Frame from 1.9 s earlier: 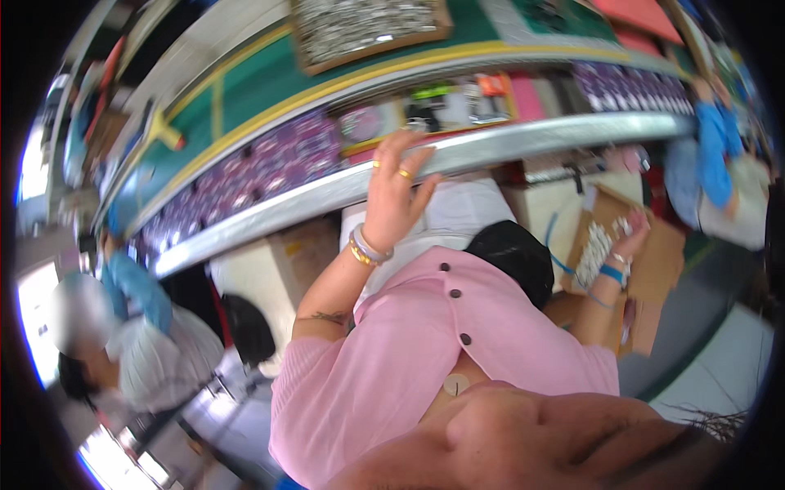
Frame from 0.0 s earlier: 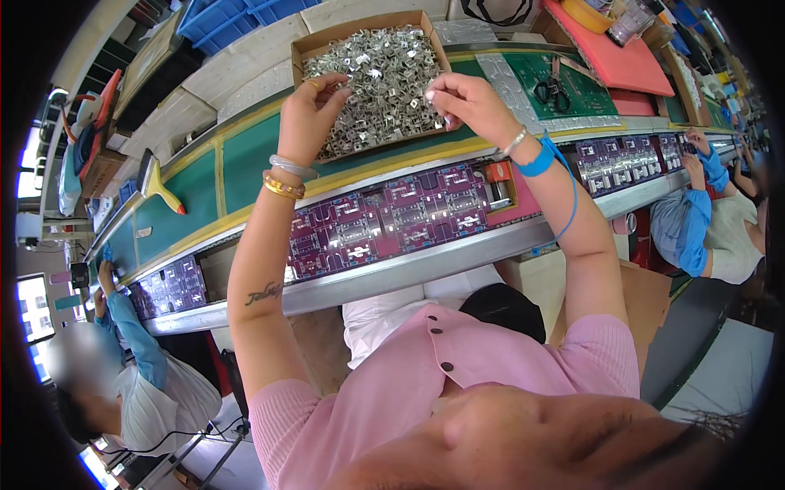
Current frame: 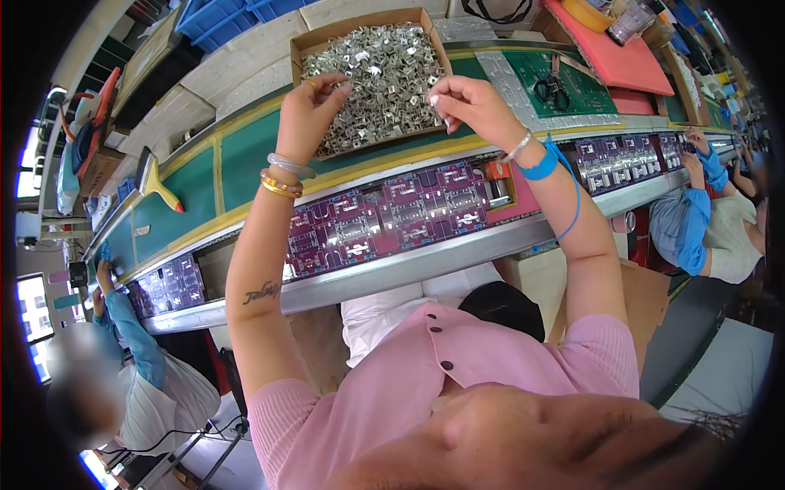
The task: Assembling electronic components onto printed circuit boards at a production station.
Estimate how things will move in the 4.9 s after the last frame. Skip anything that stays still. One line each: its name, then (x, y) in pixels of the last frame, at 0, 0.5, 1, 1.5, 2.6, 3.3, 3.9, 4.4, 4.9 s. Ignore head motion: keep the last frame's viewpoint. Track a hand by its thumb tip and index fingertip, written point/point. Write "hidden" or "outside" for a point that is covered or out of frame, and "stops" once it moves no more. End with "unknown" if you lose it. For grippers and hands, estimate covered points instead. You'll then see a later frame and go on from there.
purple circuit board: (432, 205) (432, 205) (432, 205) (432, 205) (432, 205) (432, 205) (432, 205) (451, 192) (512, 172)
purple circuit board: (331, 233) (331, 233) (331, 233) (331, 233) (331, 233) (331, 233) (331, 233) (365, 215) (405, 209)
small metal terminal: (346, 82) (391, 184) (395, 191) (387, 188) (384, 205) (398, 237) (411, 230) hidden hidden
small metal terminal: (433, 98) (466, 171) (456, 172) (454, 173) (454, 173) hidden hidden hidden hidden
small metal terminal: hidden hidden hidden (410, 97) (471, 216) (443, 193) (466, 201) (492, 198) (456, 196)
left hand: (348, 92)/(344, 84) (385, 181)/(398, 179) (387, 190)/(397, 184) (387, 200)/(386, 187) (382, 208)/(396, 200) (395, 244)/(403, 232) (410, 241)/(409, 227) (370, 262)/(346, 220) (386, 116)/(375, 110)
right hand: (434, 100)/(430, 101) (466, 179)/(468, 170) (462, 181)/(464, 173) (425, 101)/(417, 91) (479, 222)/(477, 210) (445, 204)/(444, 187) (469, 209)/(466, 194) (495, 209)/(494, 192) (464, 203)/(465, 192)

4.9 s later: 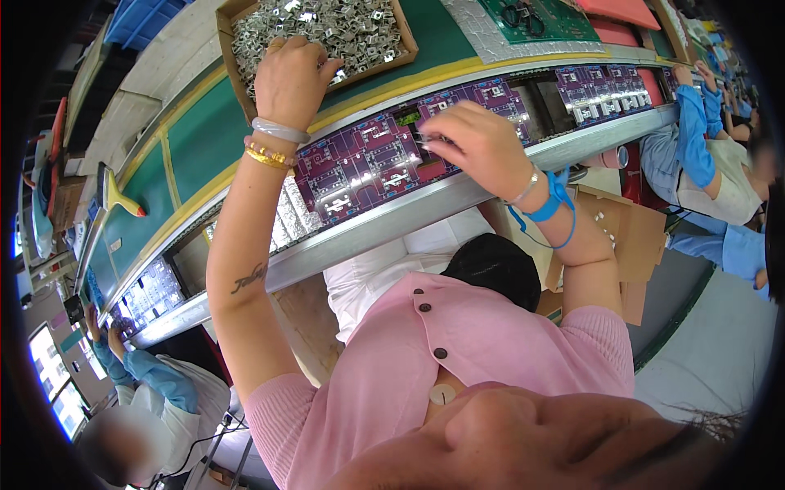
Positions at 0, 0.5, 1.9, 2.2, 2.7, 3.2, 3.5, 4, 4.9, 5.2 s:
small metal terminal: hidden (322, 76) (330, 196) (329, 196) (332, 198) (311, 177) (327, 154) (334, 147) stops
small metal terminal: hidden hidden (350, 17) (345, 78) (395, 126) (433, 133) (442, 140) (450, 142) (431, 165) (420, 173)
small metal terminal: hidden hidden hidden hidden hidden hidden hidden hidden (274, 63) (294, 98)
left hand: (333, 64)/(319, 60) (312, 95)/(312, 83) (320, 208)/(322, 194) (318, 209)/(321, 195) (318, 212)/(320, 197) (314, 191)/(310, 178) (330, 165)/(324, 153) (334, 159)/(332, 148) (273, 70)/(269, 55) (291, 105)/(292, 85)
right hand: (433, 146)/(432, 133) (384, 139)/(385, 133) (356, 44)/(363, 35) (357, 106)/(359, 88) (403, 146)/(398, 128) (445, 145)/(434, 127) (451, 149)/(444, 131) (455, 152)/(449, 134) (444, 173)/(441, 160) (432, 181)/(428, 169)

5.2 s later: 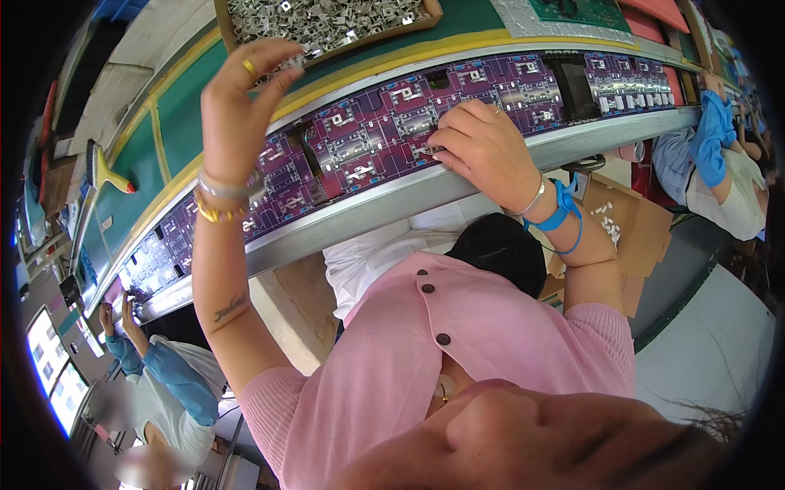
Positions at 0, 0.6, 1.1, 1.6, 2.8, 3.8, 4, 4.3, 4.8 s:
small metal terminal: (297, 61) (352, 173) (372, 163) hidden hidden hidden hidden hidden hidden
handful of white connectors: hidden hidden hidden hidden hidden (602, 199) (551, 194) (546, 180) (559, 173)
white plastic connector: hidden hidden hidden hidden hidden hidden hidden (587, 180) (626, 103)
left hand: (293, 69)/(295, 47) (353, 184)/(353, 171) (370, 172)/(372, 163) (408, 132)/(407, 124) (441, 203)/(462, 168) (558, 193)/(568, 199) (556, 165)/(578, 181) (548, 152)/(566, 156) (565, 155)/(573, 151)
right hand: (445, 158)/(442, 145) (440, 181)/(428, 164) (416, 248)/(411, 241) (454, 238)/(456, 230) (582, 196)/(596, 187) (597, 203)/(606, 189) (559, 208)/(567, 193) (591, 180)/(598, 166) (626, 106)/(629, 99)

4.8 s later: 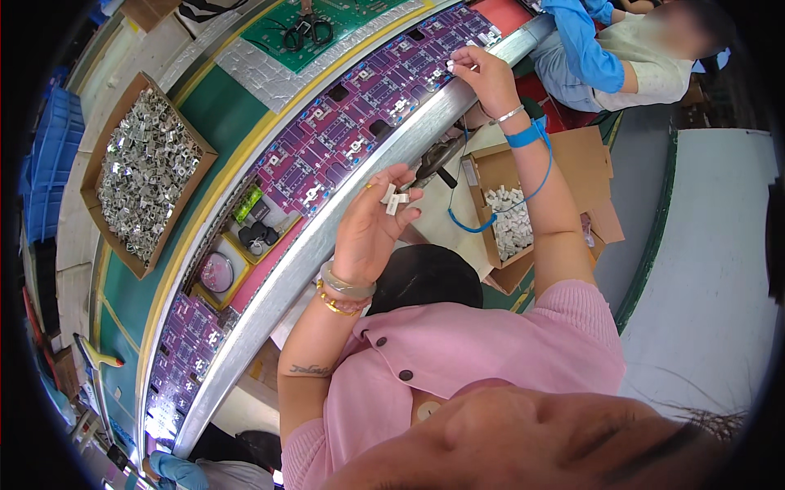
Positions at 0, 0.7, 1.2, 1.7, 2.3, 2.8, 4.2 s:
white plastic connector: (453, 66) (444, 65) (443, 72) (443, 83) (431, 77) (426, 79) hidden
left hand: (384, 180)/(401, 164) (379, 182)/(401, 174) (379, 187)/(391, 179) (382, 189)/(398, 168) (376, 189)/(396, 177) (391, 200)/(397, 183) (392, 204)/(386, 168)
right hand: (454, 69)/(454, 60) (447, 68)/(447, 61) (440, 92)/(436, 76) (446, 91)/(445, 76) (435, 81)/(435, 73) (429, 80)/(428, 70) (420, 96)/(419, 87)

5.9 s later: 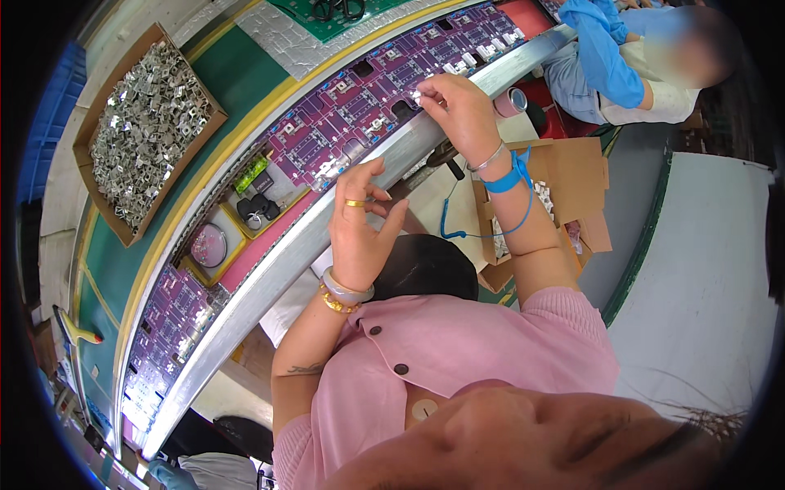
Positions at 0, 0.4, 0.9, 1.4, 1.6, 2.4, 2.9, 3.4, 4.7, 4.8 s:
left hand: (403, 205)/(383, 162) (400, 205)/(382, 164) (321, 210)/(296, 187) (337, 202)/(313, 182) (338, 198)/(315, 174) (337, 216)/(326, 188) (341, 221)/(334, 194) (341, 221)/(337, 194) (413, 199)/(434, 204) (405, 200)/(429, 208)
right hand: (426, 100)/(425, 88) (422, 99)/(420, 88) (414, 97)/(415, 88) (547, 120)/(550, 118) (516, 183)/(520, 176) (492, 192)/(494, 179) (487, 183)/(489, 169) (491, 178)/(495, 164) (488, 176)/(488, 170) (484, 178)/(484, 171)

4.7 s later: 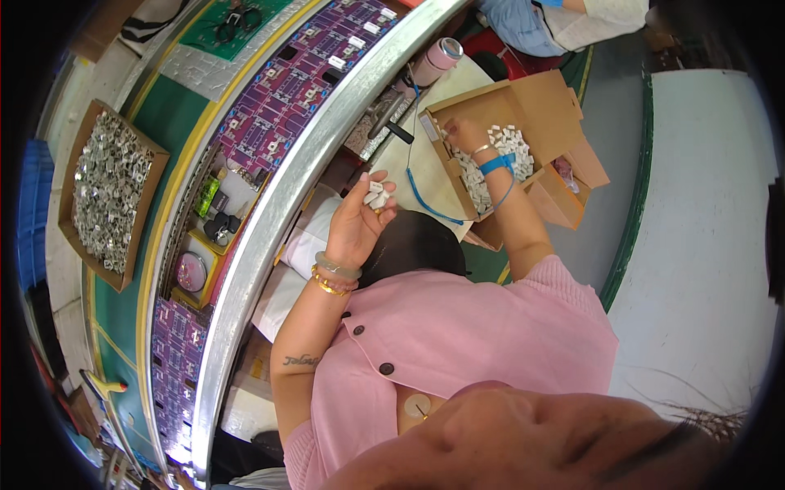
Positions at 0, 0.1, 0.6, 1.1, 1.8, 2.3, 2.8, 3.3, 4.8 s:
handful of white connectors: (377, 195) (370, 201) (338, 210) (333, 215) (333, 207) (330, 208) (314, 208) (316, 210) (312, 215)
white plastic connector: hidden hidden (424, 92) (352, 74) (329, 77) (321, 79) (333, 153) (311, 103) (292, 126)
left hand: (360, 176)/(385, 174) (351, 179)/(381, 180) (315, 191)/(353, 187) (314, 203)/(338, 186) (335, 210)/(343, 191) (339, 213)/(338, 192) (326, 209)/(322, 184) (326, 213)/(323, 187) (315, 221)/(316, 187)
right hand: (451, 133)/(450, 128) (449, 136)/(447, 130) (430, 96)/(429, 84) (360, 78)/(354, 65) (334, 79)/(333, 70) (328, 79)/(326, 68) (333, 154)/(326, 141) (321, 106)/(315, 93) (301, 125)/(293, 114)

